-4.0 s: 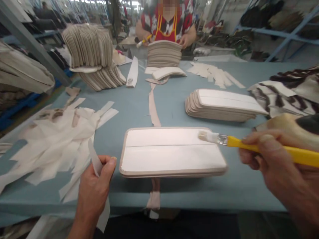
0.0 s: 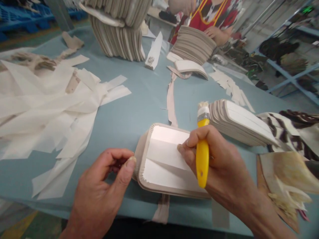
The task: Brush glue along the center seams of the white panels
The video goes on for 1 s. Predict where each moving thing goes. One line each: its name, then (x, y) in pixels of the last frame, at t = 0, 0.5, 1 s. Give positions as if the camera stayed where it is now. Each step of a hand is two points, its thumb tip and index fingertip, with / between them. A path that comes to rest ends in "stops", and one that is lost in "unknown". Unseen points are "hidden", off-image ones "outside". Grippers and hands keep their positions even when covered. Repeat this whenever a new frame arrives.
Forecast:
left hand: (132, 158)/(131, 161) (136, 152)/(134, 150) (137, 151)/(134, 147)

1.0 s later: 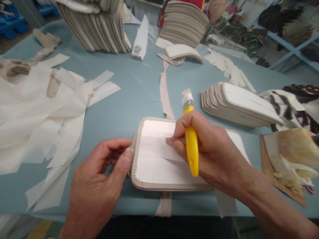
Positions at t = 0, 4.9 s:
yellow-handled glue brush: (191, 134) (266, 94)
white fabric strip: (167, 149) (201, 145)
white panel with beige trim: (250, 103) (241, 98)
right hand: (176, 138)/(180, 140) (245, 116)/(254, 101)

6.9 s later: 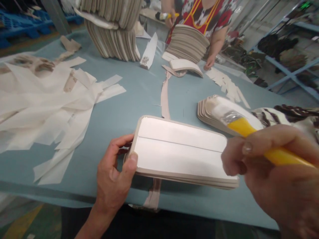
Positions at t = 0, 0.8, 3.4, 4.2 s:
yellow-handled glue brush: (264, 143) (188, 142) (215, 126) (196, 134)
left hand: (134, 150)/(133, 138) (134, 150)/(133, 137) (137, 152)/(132, 128) (140, 153)/(132, 125)
right hand: (266, 165)/(237, 152) (178, 126)/(170, 144) (193, 119)/(196, 145) (178, 115)/(176, 140)

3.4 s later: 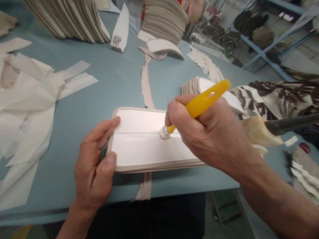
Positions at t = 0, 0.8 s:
yellow-handled glue brush: (194, 108) (175, 120)
right hand: (170, 103)/(177, 132) (153, 102)/(154, 130)

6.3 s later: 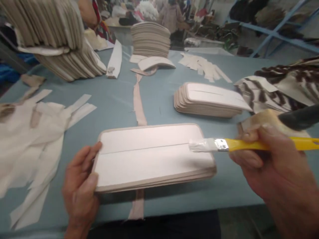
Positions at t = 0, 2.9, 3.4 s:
yellow-handled glue brush: (254, 144) (247, 137) (157, 145)
left hand: (99, 168)/(86, 152) (102, 171)/(87, 148) (99, 174)/(85, 152)
right hand: (247, 120)/(248, 141) (217, 122)/(220, 146) (124, 127)/(141, 153)

